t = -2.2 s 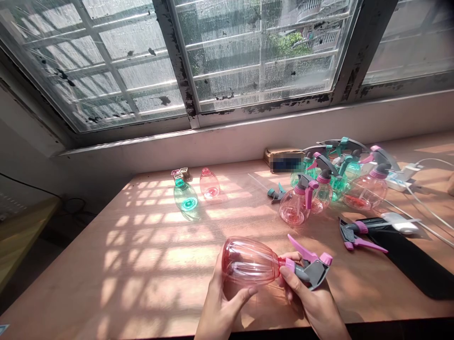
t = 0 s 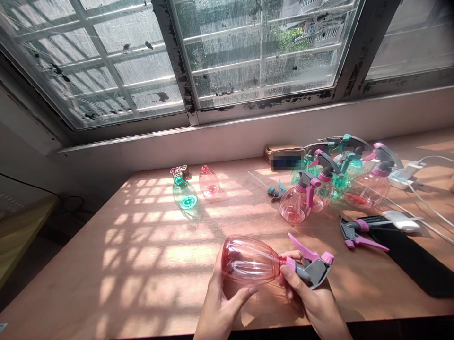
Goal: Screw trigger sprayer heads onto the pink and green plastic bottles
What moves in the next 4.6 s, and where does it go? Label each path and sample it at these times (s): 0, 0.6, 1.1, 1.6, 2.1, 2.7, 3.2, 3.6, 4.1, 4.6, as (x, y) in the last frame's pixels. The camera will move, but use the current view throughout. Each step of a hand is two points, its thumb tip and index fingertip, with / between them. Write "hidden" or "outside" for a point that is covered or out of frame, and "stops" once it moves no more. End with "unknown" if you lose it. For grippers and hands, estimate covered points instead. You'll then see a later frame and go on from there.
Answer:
left hand: (250, 281)/(228, 243) (250, 281)/(228, 243) (250, 282)/(229, 243) (251, 281)/(227, 239) (249, 281)/(226, 241) (250, 281)/(228, 242) (254, 292)/(226, 242) (244, 278)/(226, 243) stops
right hand: (281, 263)/(284, 261) (281, 263)/(284, 261) (281, 264)/(284, 261) (281, 265)/(283, 261) (279, 265)/(280, 261) (280, 265)/(281, 264) (281, 263)/(281, 257) (278, 266)/(280, 273) (278, 266)/(279, 271) (279, 264)/(278, 258)

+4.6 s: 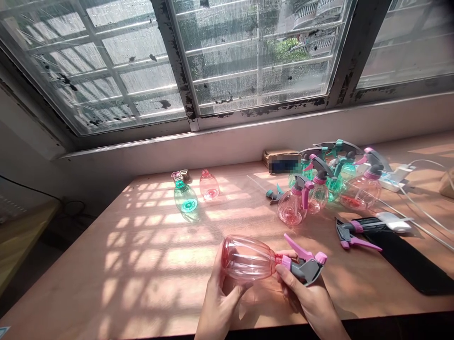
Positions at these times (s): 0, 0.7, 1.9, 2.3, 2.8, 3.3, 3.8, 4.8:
right hand: (277, 264)/(277, 259) (279, 266)/(282, 270) (279, 265)/(280, 265) stops

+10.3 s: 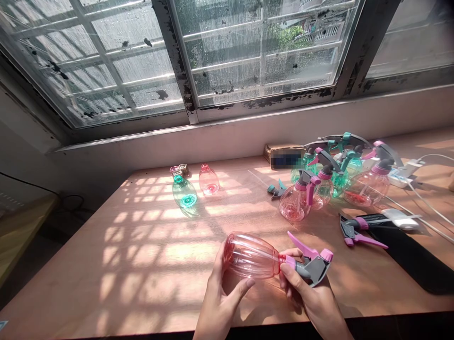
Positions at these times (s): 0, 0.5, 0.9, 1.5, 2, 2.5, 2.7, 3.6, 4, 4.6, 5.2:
left hand: (246, 275)/(228, 240) (246, 274)/(227, 240) (246, 276)/(226, 241) (241, 271)/(228, 241) (239, 265)/(230, 243) (238, 265)/(227, 242) (240, 268)/(229, 241) (235, 263)/(228, 242) stops

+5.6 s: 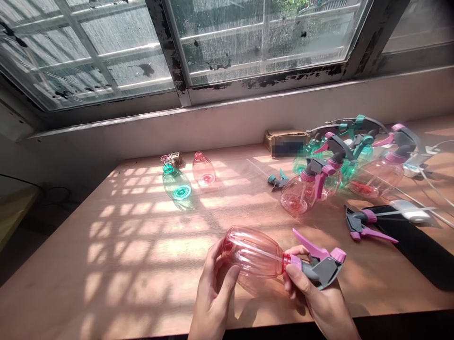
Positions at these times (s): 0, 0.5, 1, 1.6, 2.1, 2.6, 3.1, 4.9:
translucent pink plastic bottle: (253, 251) (254, 251) (253, 253) (250, 249) (231, 292) outside outside (333, 209)
pink and gray trigger sprayer head: (321, 268) (323, 267) (320, 262) (314, 263) (292, 306) outside (360, 322) (358, 172)
left hand: (233, 262)/(225, 238) (241, 272)/(219, 240) (239, 272)/(226, 239) (234, 270)/(214, 243) (197, 264)/(204, 242) (183, 309)/(200, 275) outside (178, 187)/(168, 179)
right hand: (287, 261)/(287, 260) (287, 261)/(289, 261) (289, 259)/(291, 262) (285, 259)/(287, 275) (271, 322)/(265, 293) outside (310, 283)/(298, 280) (338, 180)/(368, 153)

